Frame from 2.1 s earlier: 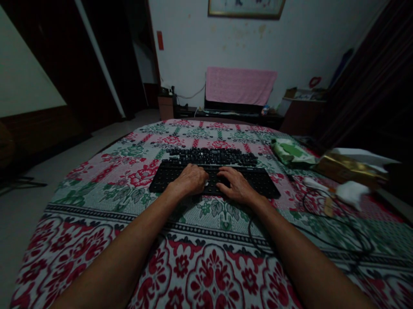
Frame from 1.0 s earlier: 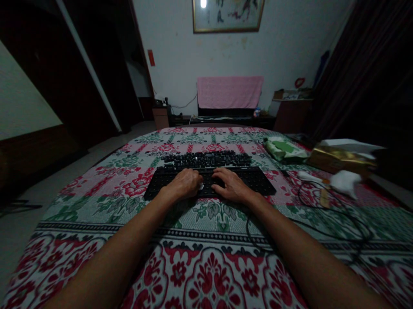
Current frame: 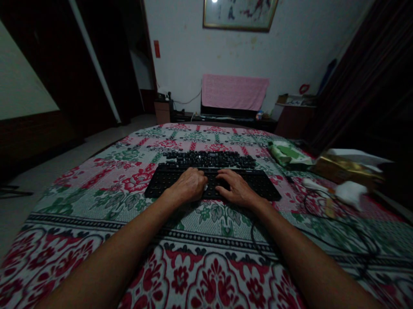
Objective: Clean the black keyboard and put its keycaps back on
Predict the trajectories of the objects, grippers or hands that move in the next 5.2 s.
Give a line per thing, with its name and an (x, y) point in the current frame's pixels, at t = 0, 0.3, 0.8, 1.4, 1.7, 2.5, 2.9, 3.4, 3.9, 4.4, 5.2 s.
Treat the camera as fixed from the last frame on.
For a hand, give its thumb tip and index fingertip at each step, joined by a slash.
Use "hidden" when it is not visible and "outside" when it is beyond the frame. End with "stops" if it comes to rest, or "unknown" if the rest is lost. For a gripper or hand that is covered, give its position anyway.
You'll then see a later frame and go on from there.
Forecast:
small white wipe: (205, 187) (205, 186) (205, 187) (208, 191) (204, 191) (212, 186) (208, 187) (209, 190) (204, 187) (199, 190) (192, 186)
left hand: (204, 185)/(202, 186) (203, 184)/(200, 186) (203, 185)/(201, 187) (205, 188)/(205, 190) (202, 188)/(203, 191) (211, 183)/(213, 181) (208, 185)/(211, 185) (207, 186)/(211, 186) (203, 186)/(206, 187) (196, 188)/(197, 190) (190, 185)/(192, 186)

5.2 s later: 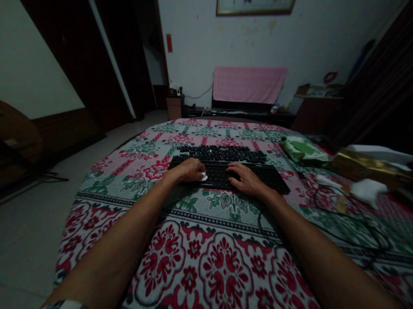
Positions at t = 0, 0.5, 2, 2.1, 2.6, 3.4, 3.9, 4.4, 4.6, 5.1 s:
small white wipe: (204, 177) (204, 179) (214, 180) (214, 180) (213, 176) (222, 174) (218, 170) (217, 168) (215, 166) (217, 169)
left hand: (202, 175)/(204, 177) (201, 177)/(204, 176) (212, 180)/(214, 179) (212, 179)/(214, 179) (212, 174)/(212, 174) (219, 172)/(220, 173) (215, 169)/(217, 170) (213, 166)/(215, 166) (212, 166)/(215, 165) (214, 169)/(219, 167)
right hand: (231, 179)/(225, 171) (223, 175)/(225, 172) (230, 179)/(229, 171) stops

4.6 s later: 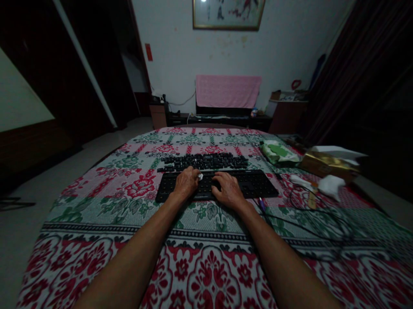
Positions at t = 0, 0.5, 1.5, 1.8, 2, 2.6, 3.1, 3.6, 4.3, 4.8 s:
small white wipe: (200, 176) (203, 178) (199, 172) (194, 172) (191, 170) (189, 173) (189, 174) (188, 174) (178, 173) (178, 174)
left hand: (197, 176)/(200, 174) (199, 179)/(204, 177) (197, 172)/(200, 175) (191, 171)/(195, 170) (187, 170)/(192, 168) (184, 173)/(189, 171) (184, 173)/(189, 172) (184, 173)/(189, 172) (174, 172)/(178, 171) (175, 173)/(178, 171)

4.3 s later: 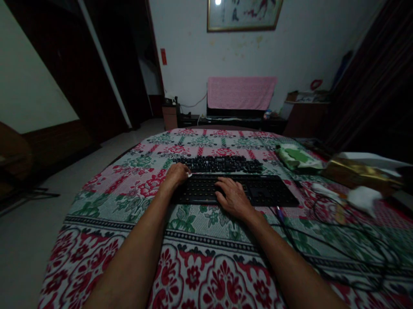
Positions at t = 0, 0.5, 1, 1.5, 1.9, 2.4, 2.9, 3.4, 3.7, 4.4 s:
small white wipe: (190, 175) (189, 176) (182, 174) (196, 175) (201, 182) (195, 182) (191, 179) (196, 181) (202, 183) (204, 186)
left hand: (186, 174)/(189, 173) (186, 174)/(190, 172) (181, 174)/(182, 174) (193, 175)/(197, 174) (198, 179)/(202, 179) (190, 180)/(195, 180) (191, 177)/(192, 179) (195, 179)/(199, 178) (197, 181)/(203, 180) (199, 184)/(205, 183)

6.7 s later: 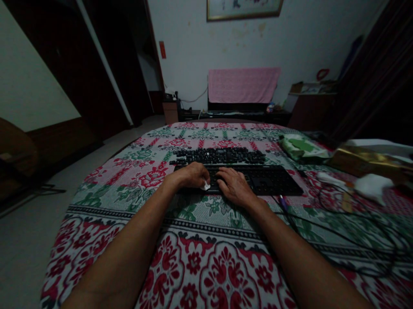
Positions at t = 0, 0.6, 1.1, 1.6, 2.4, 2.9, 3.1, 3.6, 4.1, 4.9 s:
small white wipe: (206, 186) (202, 189) (199, 181) (197, 182) (205, 187) (197, 187) (192, 179) (189, 176) (200, 179) (201, 175)
black keyboard: (231, 179) (231, 179) (231, 179) (231, 179) (231, 179) (231, 179) (231, 179) (231, 180) (239, 181) (240, 180)
left hand: (204, 185)/(209, 186) (199, 188)/(203, 188) (195, 182)/(200, 181) (194, 182)/(199, 181) (200, 186)/(205, 186) (195, 187)/(201, 187) (191, 180)/(195, 179) (191, 178)/(192, 176) (200, 178)/(202, 177) (197, 174)/(200, 172)
right hand: (220, 182)/(216, 176) (227, 182)/(216, 175) (225, 190)/(223, 190) (223, 187)/(223, 189) (221, 183)/(218, 183) (217, 184)/(216, 182) (213, 182)/(213, 175) (212, 196)/(211, 179) (217, 188)/(218, 176) (215, 186)/(216, 175)

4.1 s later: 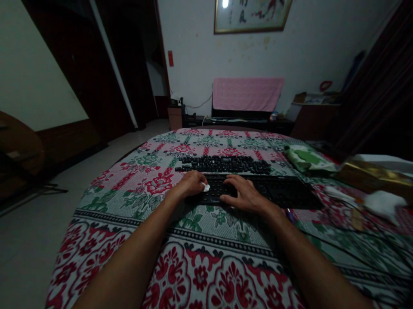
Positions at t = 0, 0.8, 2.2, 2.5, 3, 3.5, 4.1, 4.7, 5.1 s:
small white wipe: (206, 187) (207, 184) (202, 175) (195, 171) (200, 176) (211, 183) (200, 180) (195, 179) (192, 179)
left hand: (206, 187)/(208, 185) (204, 182)/(206, 180) (197, 174)/(202, 173) (191, 170)/(194, 168) (196, 175)/(201, 173) (207, 181)/(213, 181) (198, 179)/(202, 178) (192, 178)/(194, 179) (190, 179)/(191, 179)

